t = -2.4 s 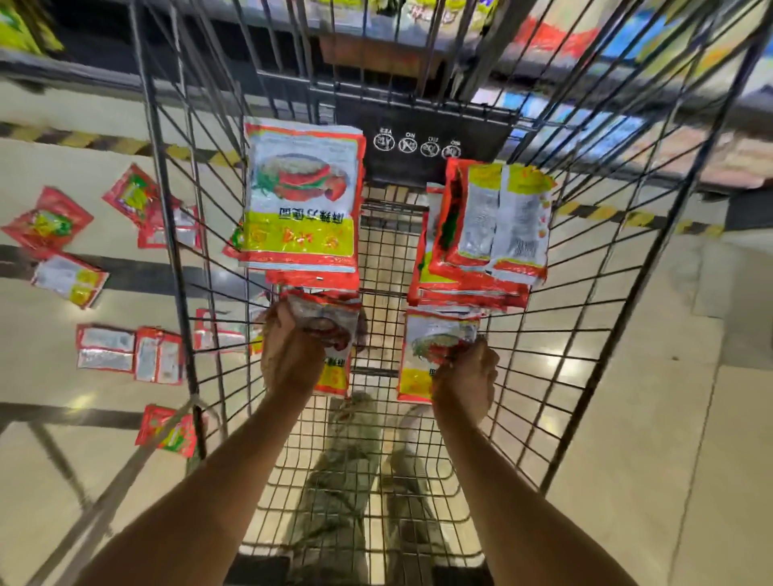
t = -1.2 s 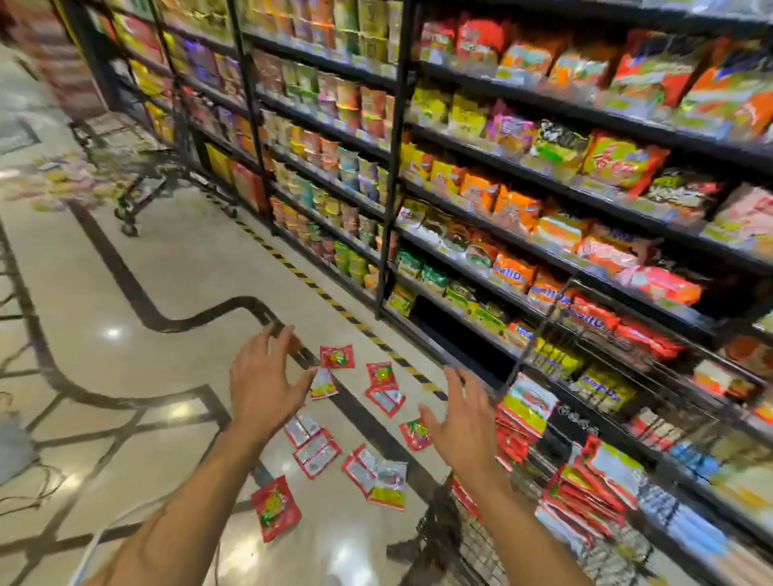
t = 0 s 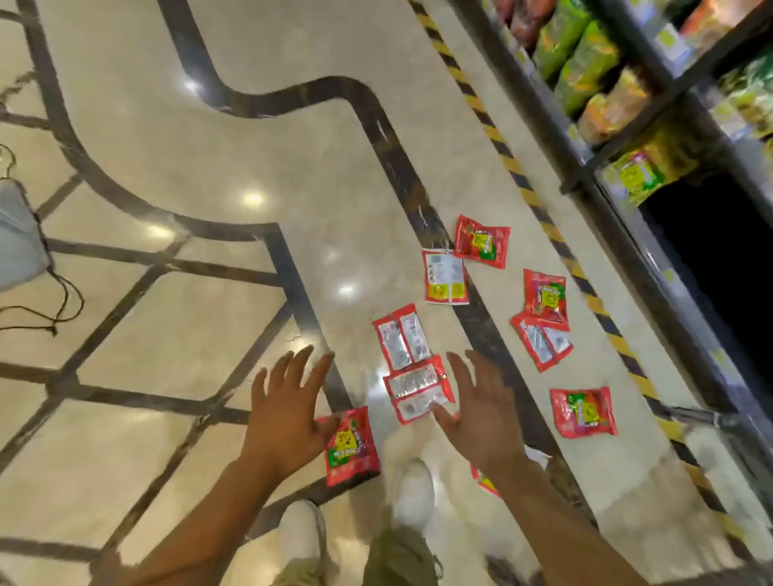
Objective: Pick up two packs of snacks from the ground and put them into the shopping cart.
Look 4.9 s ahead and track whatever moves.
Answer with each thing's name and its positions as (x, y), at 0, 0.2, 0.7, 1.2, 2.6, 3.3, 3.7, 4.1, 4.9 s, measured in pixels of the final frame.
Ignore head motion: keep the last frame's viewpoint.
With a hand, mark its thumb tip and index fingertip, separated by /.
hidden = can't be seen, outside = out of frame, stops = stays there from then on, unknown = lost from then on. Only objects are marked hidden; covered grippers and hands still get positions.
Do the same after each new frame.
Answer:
red snack pack with yellow cartoon: (349, 445) (349, 445) (349, 445) (349, 431) hidden hidden hidden outside outside
red and silver snack pack: (419, 389) (419, 389) (419, 389) (420, 401) hidden hidden hidden outside outside
left hand: (345, 416)/(330, 357) (362, 419)/(355, 374) (357, 442)/(374, 433) (346, 422)/(355, 409) unknown
right hand: (429, 410)/(452, 359) (418, 401)/(428, 361) (421, 403)/(407, 372) (414, 397)/(412, 381) unknown

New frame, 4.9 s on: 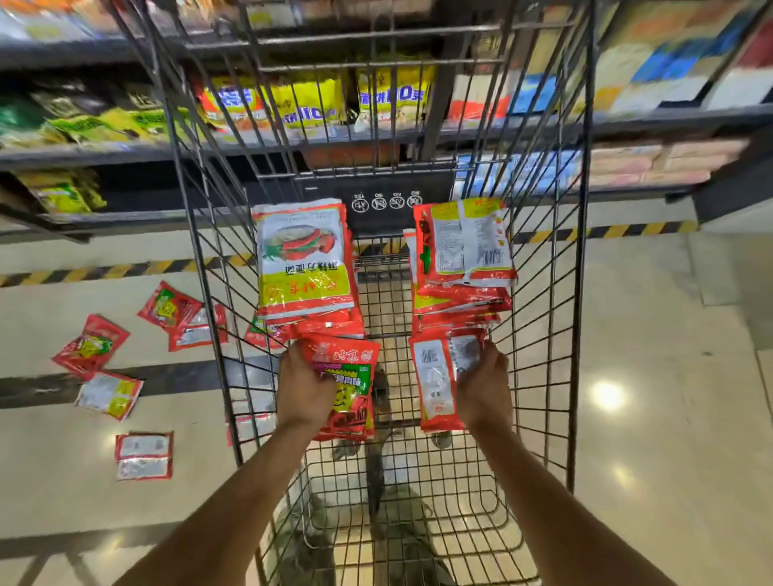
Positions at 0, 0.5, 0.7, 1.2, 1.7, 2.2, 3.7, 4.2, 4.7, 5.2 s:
red snack pack with yellow cartoon: (342, 387) (331, 401) stops
red and silver snack pack: (449, 379) (439, 395) stops
white and yellow noodle pack: (109, 394) (109, 394) (109, 394) (109, 394) (109, 394) (109, 394) (109, 394) (104, 396) (71, 360) outside
red and silver snack pack: (144, 455) (144, 455) (144, 455) (144, 455) (144, 455) (144, 455) (144, 455) (131, 461) (76, 435) outside
left hand: (323, 372)/(318, 349) (99, 351)/(68, 250) outside unknown
right hand: (458, 367)/(478, 347) (336, 320)/(370, 236) (20, 345)/(45, 141) unknown

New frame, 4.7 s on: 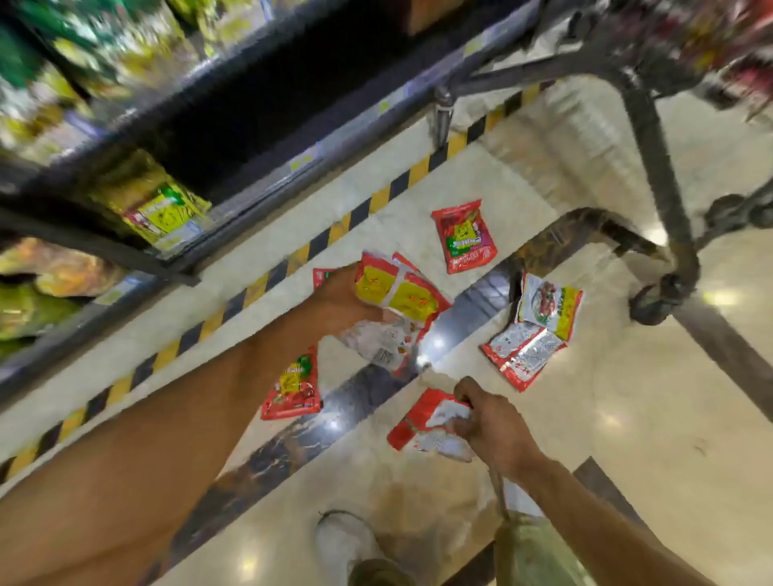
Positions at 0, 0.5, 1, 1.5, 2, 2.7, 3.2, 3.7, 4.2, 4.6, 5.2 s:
white and yellow noodle pack: (389, 312) hidden hidden hidden hidden outside outside outside outside outside hidden
red and silver snack pack: (435, 425) hidden hidden hidden hidden outside outside outside outside stops

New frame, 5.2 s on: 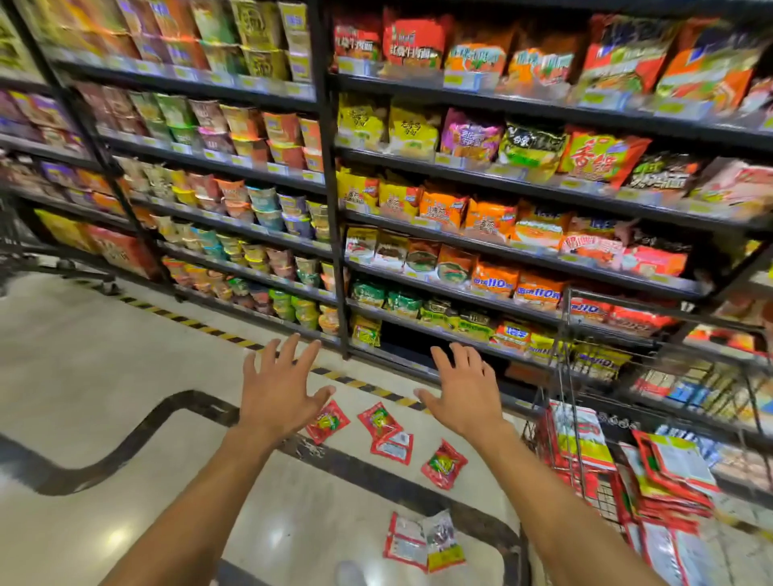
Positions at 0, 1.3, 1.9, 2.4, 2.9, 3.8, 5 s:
red snack pack with yellow cartoon: (325, 422) (325, 422) (328, 421) (325, 405) (346, 314) (441, 336) outside
red snack pack with yellow cartoon: (379, 422) (379, 422) (375, 422) (374, 418) (398, 347) (555, 494) outside
left hand: (337, 381)/(318, 338) (337, 375)/(337, 363) (330, 418)/(329, 400) (328, 398)/(328, 394) (348, 308)/(353, 302) (454, 328)/(460, 305) outside
right hand: (413, 387)/(434, 344) (373, 375)/(385, 372) (370, 411)/(383, 401) (370, 403)/(379, 405) (396, 334)/(405, 333) (554, 478)/(593, 484) outside

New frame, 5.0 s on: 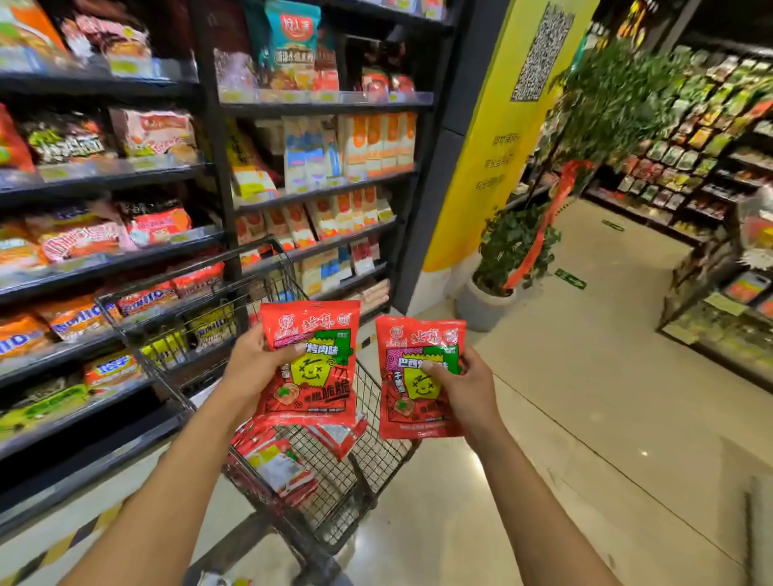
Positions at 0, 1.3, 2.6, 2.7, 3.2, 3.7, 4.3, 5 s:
red snack pack with yellow cartoon: (309, 364) (279, 425) (274, 458) stops
red snack pack with yellow cartoon: (420, 377) (335, 380) (334, 414) stops
left hand: (306, 350)/(296, 330) (274, 418)/(265, 411) (278, 427)/(253, 419) (284, 414)/(256, 404) (269, 432)/(215, 415) outside outside outside
right hand: (423, 365)/(435, 350) (332, 370)/(334, 355) (321, 389)/(318, 370) (319, 384)/(318, 363) (319, 386)/(306, 346) (227, 474)/(212, 415) outside/(30, 542) (36, 509)/(80, 465)

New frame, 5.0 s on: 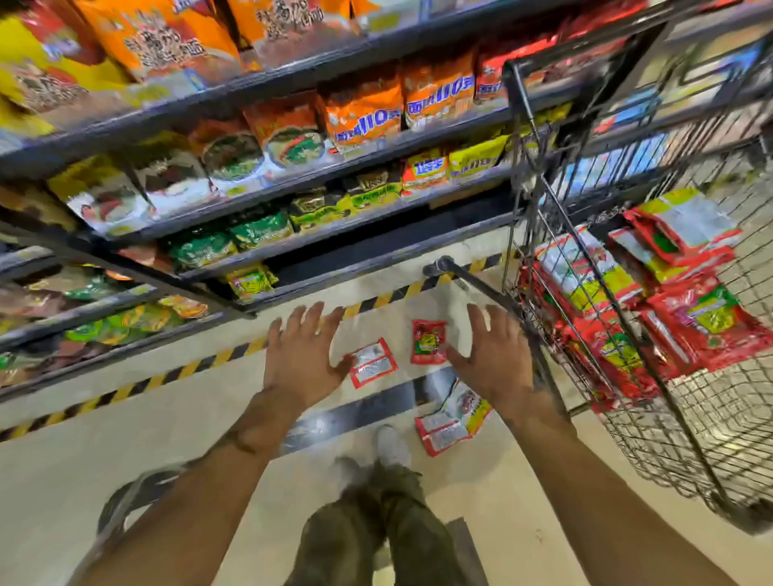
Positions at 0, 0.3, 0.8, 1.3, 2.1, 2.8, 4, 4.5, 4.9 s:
red and silver snack pack: (371, 361) (371, 361) (371, 361) (374, 359) (417, 235) hidden outside outside outside
red snack pack with yellow cartoon: (428, 341) (428, 341) (428, 341) (423, 346) (497, 304) hidden outside outside outside
left hand: (355, 355)/(338, 306) (371, 339)/(360, 308) (381, 359)/(373, 341) (379, 356)/(376, 345) (411, 237)/(419, 219) unknown
right hand: (446, 349)/(474, 311) (434, 333)/(455, 311) (420, 340)/(438, 329) (420, 343)/(429, 342) (498, 301)/(531, 297) unknown

